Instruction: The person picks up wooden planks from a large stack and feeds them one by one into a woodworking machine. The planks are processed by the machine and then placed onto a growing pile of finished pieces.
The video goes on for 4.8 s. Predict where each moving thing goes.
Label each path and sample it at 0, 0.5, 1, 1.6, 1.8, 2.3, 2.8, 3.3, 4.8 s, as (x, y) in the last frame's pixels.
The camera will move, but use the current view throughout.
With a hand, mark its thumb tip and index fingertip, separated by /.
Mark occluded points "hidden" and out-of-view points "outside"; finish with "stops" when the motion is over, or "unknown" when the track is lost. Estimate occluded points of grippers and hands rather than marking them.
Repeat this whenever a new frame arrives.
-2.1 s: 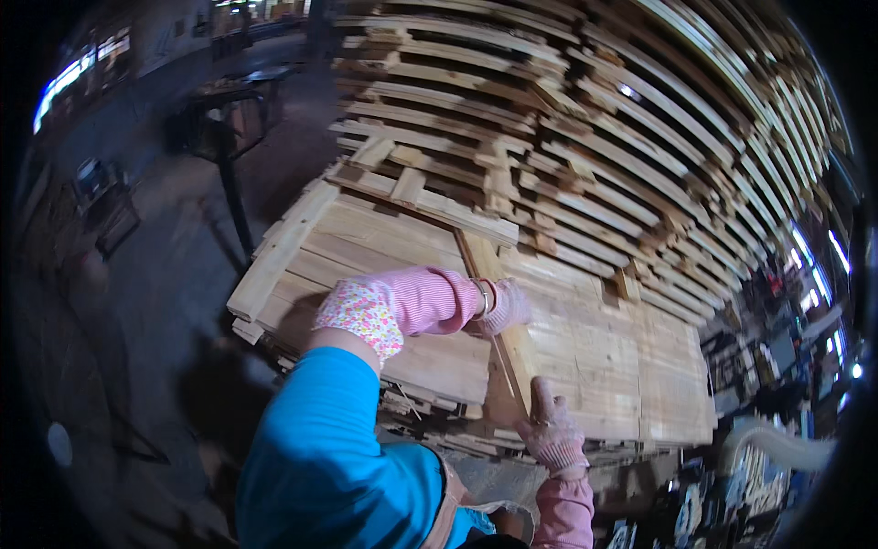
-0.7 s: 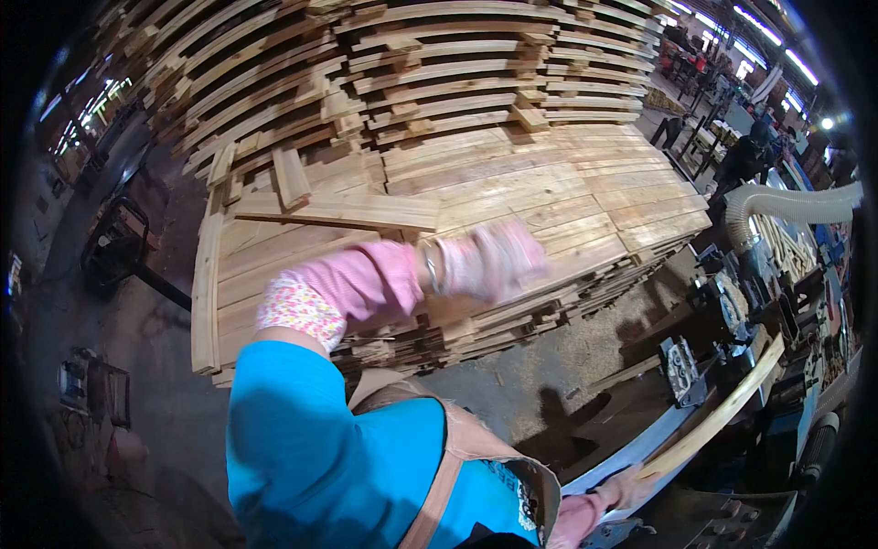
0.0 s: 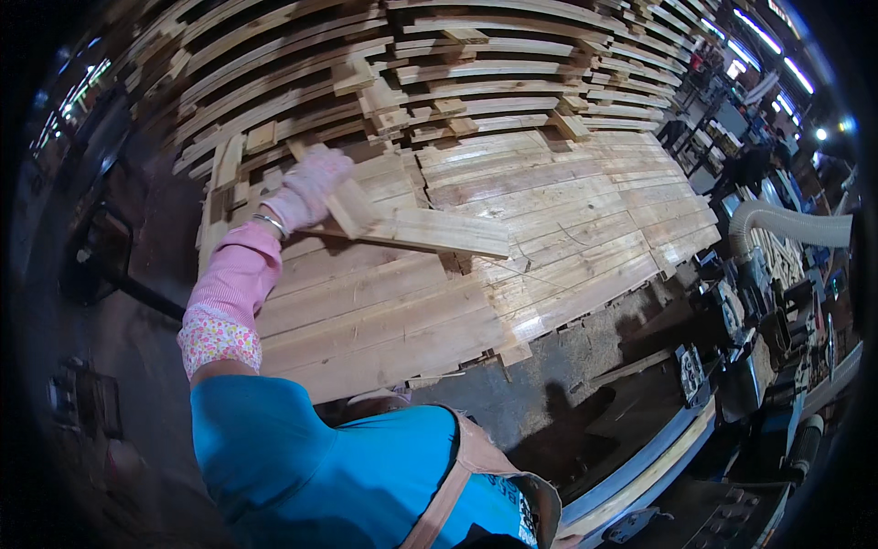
wooden plank: (649, 482) (697, 471) (697, 471) hidden hidden hidden hidden hidden hidden
wooden plank: (339, 196) (471, 259) (660, 409) (707, 434) (744, 439) (744, 439) hidden hidden hidden
wooden plank: hidden hidden hidden (339, 154) (578, 314) (651, 342) (693, 423) (736, 431) hidden
wooden plank: (409, 229) (409, 229) (409, 229) (409, 229) (409, 229) (409, 229) (456, 224) (648, 303) (679, 441)
left hand: (337, 193)/(350, 174) (552, 305)/(542, 308) (383, 165)/(357, 154) (310, 194)/(298, 181) (444, 305)/(465, 287) (504, 330)/(521, 283) (413, 244)/(420, 194) (616, 392)/(663, 382) (224, 275)/(204, 269)
right hand: (588, 517)/(602, 519) (651, 423)/(651, 416) (620, 421)/(619, 410) (657, 452)/(663, 455) (681, 389)/(681, 385) (613, 379)/(608, 364) (666, 448)/(669, 449) (591, 433)/(627, 413) (645, 466)/(658, 467)

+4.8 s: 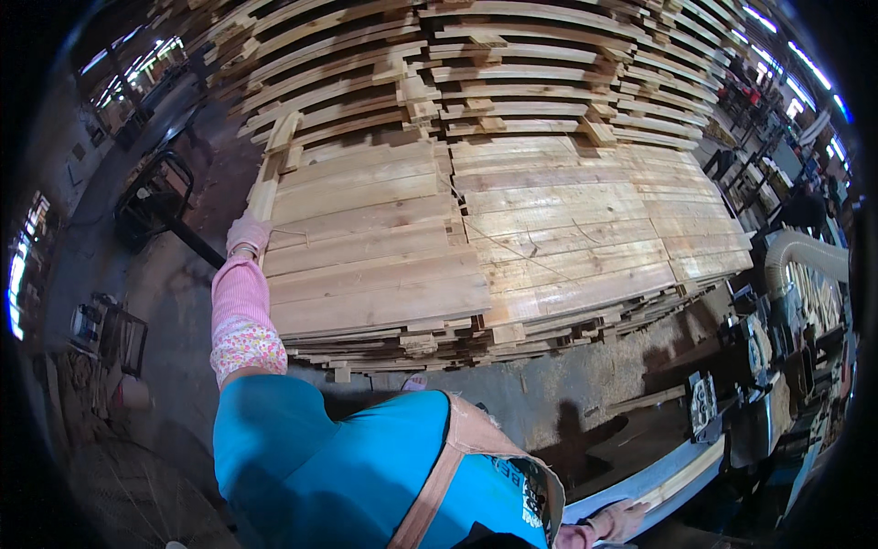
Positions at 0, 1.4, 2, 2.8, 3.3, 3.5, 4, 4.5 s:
wooden plank: (262, 203) (643, 510) (696, 477) (698, 471) (730, 469) hidden hidden hidden
wooden plank: hidden hidden hidden (583, 269) (691, 452) (635, 520) (722, 462) (669, 488)
left hand: (270, 226)/(254, 219) (588, 450)/(610, 429) (482, 359)/(521, 325) (438, 277)/(474, 232) (642, 436)/(665, 410) (588, 433)/(610, 415) (525, 362)/(559, 331) (320, 289)/(341, 257)
right hand: (634, 502)/(648, 507) (552, 529)/(575, 540) (620, 500)/(643, 508) (661, 484)/(667, 485) (553, 474)/(592, 488) (538, 527)/(564, 542) (654, 483)/(672, 493) (596, 518)/(618, 525)

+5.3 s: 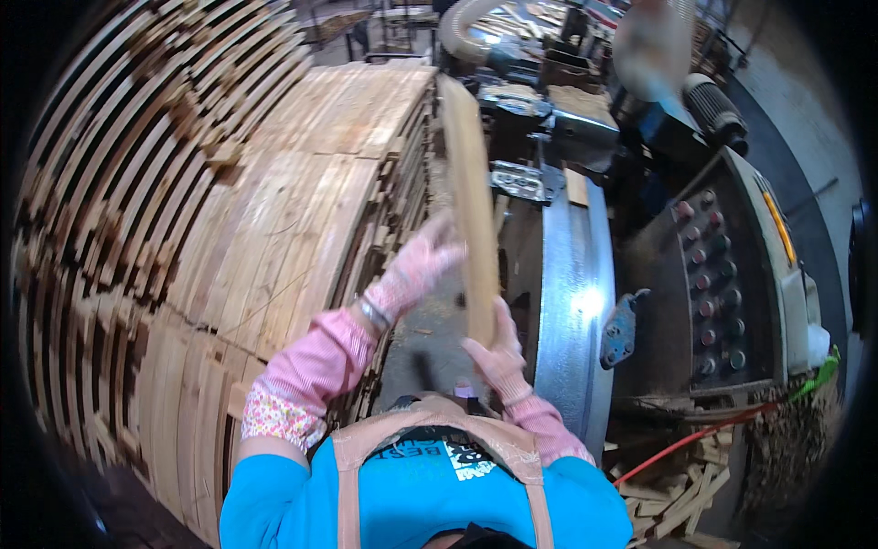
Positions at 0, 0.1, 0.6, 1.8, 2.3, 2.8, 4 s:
wooden plank: (473, 209) (540, 264) (592, 174) (577, 210) hidden hidden hidden
wooden plank: hidden hidden hidden (279, 211) (581, 295) (583, 187) (581, 193)
left hand: (458, 251)/(451, 222) (468, 296)/(463, 261) (396, 323)/(376, 282) (291, 197)/(292, 207) (447, 307)/(443, 271) (266, 345)/(245, 311) (432, 199)/(430, 198)
right hand: (467, 346)/(501, 302) (515, 371)/(551, 342) (575, 244)/(598, 231) (449, 277)/(454, 236) (556, 375)/(585, 357) (567, 263)/(590, 246) (446, 320)/(466, 271)

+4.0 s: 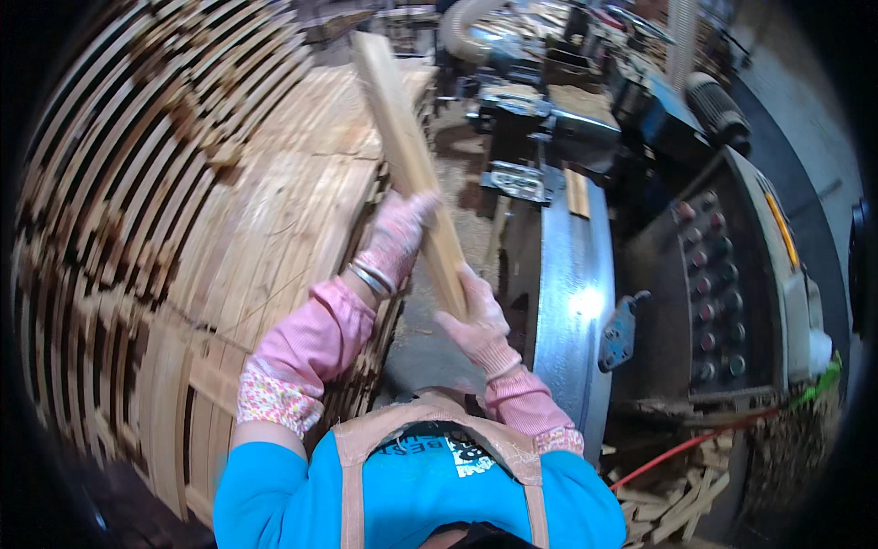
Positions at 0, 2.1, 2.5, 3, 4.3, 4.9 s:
wooden plank: (412, 172) (576, 258) (580, 228) (570, 205) hidden hidden
wooden plank: (162, 409) (162, 395) (157, 382) (298, 188) (574, 281) (572, 213)
wooden plank: hidden hidden hidden hidden (154, 397) (244, 264)
left hand: (426, 200)/(424, 199) (182, 450)/(156, 430) (171, 431)/(148, 415) (301, 152)/(317, 162) (174, 431)/(150, 412) (260, 274)/(266, 241)
right hand: (442, 322)/(462, 272) (561, 348)/(584, 332) (572, 296)/(582, 284) (419, 285)/(432, 231) (566, 362)/(588, 347) (500, 240)/(507, 221)

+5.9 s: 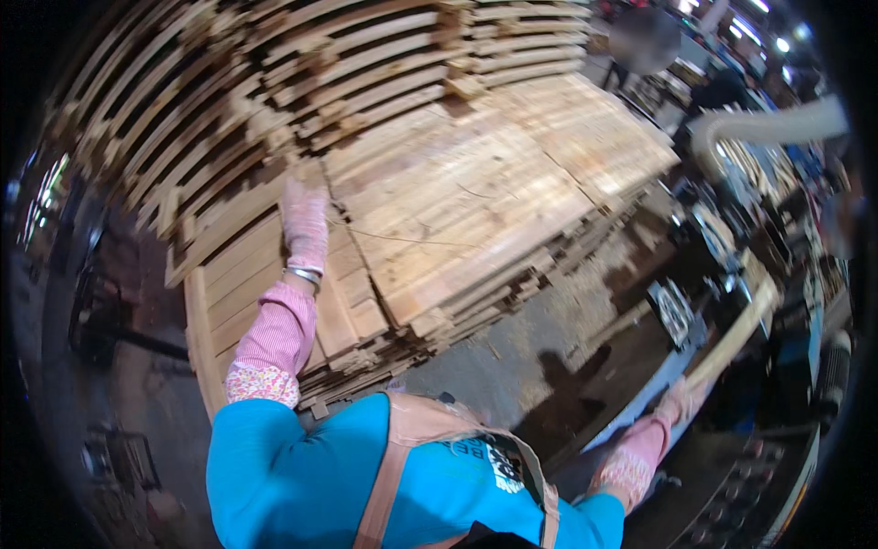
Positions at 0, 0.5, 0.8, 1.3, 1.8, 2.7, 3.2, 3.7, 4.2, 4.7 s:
wooden plank: (733, 339) (658, 421) (684, 378) (714, 360) hidden hidden hidden hidden hidden hidden
wooden plank: (237, 220) (240, 230) (277, 238) (617, 256) (713, 389) (673, 404) (697, 369) hidden hidden hidden
wooden plank: hidden hidden hidden hidden hidden (250, 219) (457, 245) (643, 437) (715, 333) (660, 416)
wooden plank: (327, 302) (327, 302) (327, 302) (327, 302) (327, 302) (327, 302) (327, 302) (327, 302) (327, 302) (308, 277)
left hand: (319, 194)/(303, 180) (227, 229)/(239, 235) (269, 237)/(280, 240) (579, 333)/(581, 311) (518, 281)/(514, 258) (251, 221)/(259, 223) (472, 273)/(473, 266) (551, 357)/(558, 331) (405, 232)/(400, 200) (306, 240)/(294, 215)
right hand: (682, 378)/(703, 379) (596, 466)/(619, 469) (655, 406)/(667, 403) (559, 393)/(597, 368) (636, 434)/(657, 441) (632, 448)/(651, 449) (558, 365)/(586, 328) (563, 482)/(591, 491) (657, 385)/(681, 388) (590, 464)/(613, 466)

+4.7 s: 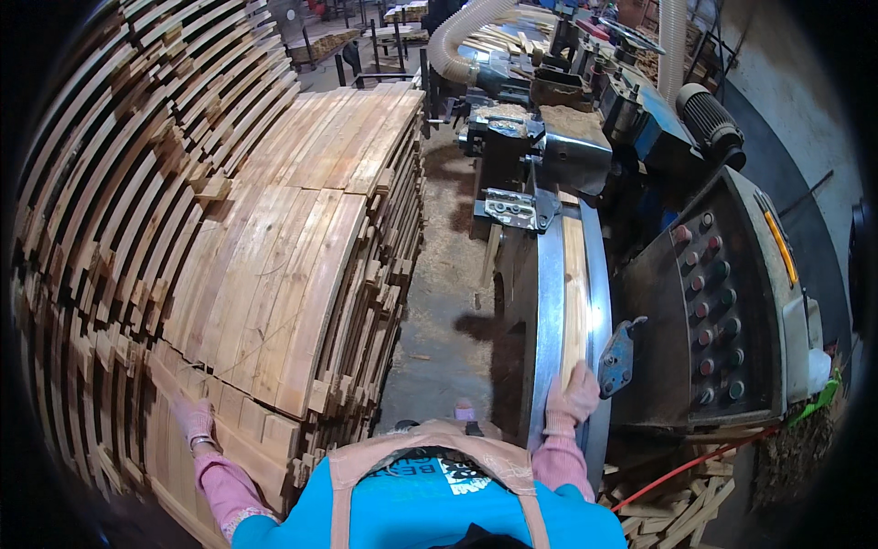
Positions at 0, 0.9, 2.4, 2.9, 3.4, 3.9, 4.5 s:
wooden plank: (576, 295) (573, 217) hidden hidden hidden hidden hidden
wooden plank: (219, 432) (455, 255) (584, 186) (578, 301) (570, 237) (567, 207) hidden
wooden plank: (191, 530) (191, 530) (176, 507) (184, 510) (154, 439) (501, 254) (586, 190)
left hand: (204, 403)/(182, 391) (435, 259)/(418, 212) (192, 512)/(188, 518) (205, 515)/(186, 516) (153, 398)/(138, 380) (407, 262)/(384, 220) (330, 292)/(322, 250)
right hand: (559, 377)/(580, 362) (446, 367)/(473, 318) (569, 252)/(590, 245) (579, 362)/(595, 349) (557, 266)/(565, 258) (488, 383)/(519, 342) (565, 260)/(591, 246)

